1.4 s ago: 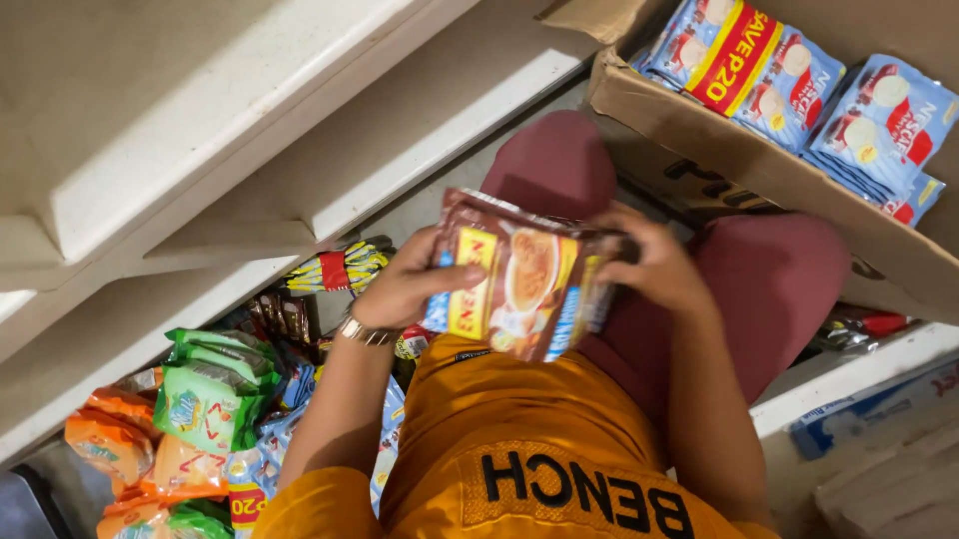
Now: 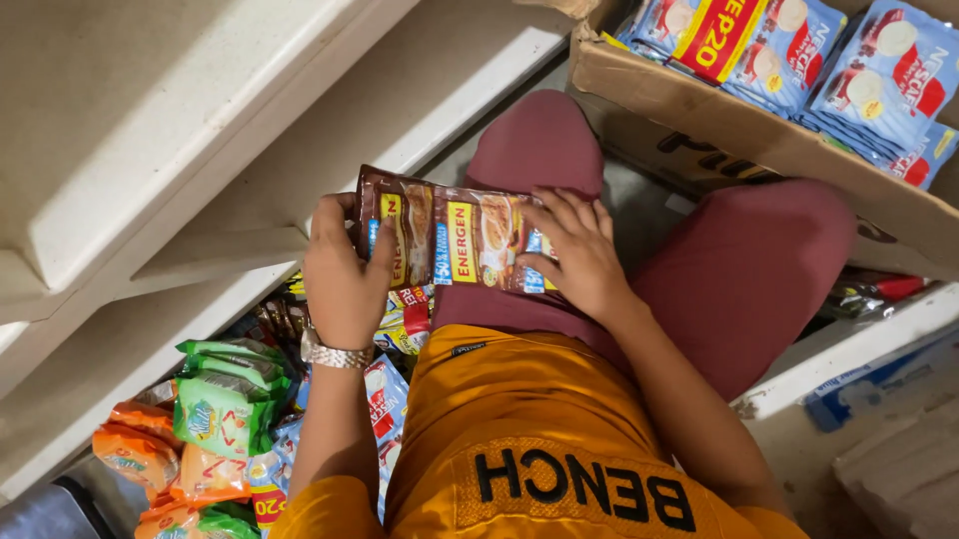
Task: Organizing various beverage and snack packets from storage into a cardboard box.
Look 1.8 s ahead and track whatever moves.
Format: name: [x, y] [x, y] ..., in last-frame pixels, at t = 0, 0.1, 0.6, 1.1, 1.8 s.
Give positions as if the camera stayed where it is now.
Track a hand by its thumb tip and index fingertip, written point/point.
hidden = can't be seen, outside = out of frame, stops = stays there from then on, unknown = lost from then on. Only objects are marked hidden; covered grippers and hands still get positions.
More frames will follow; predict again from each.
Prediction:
strip of brown Energen sachets: [457, 237] [464, 240] [490, 268] [509, 269] [513, 248]
left hand: [384, 221]/[356, 207] [382, 224]/[363, 210] [434, 222]/[452, 206] [493, 283]/[477, 220] [477, 267]/[445, 206]
right hand: [522, 260]/[527, 204] [526, 255]/[539, 192] [534, 287]/[524, 240] [499, 249]/[495, 221] [563, 254]/[583, 212]

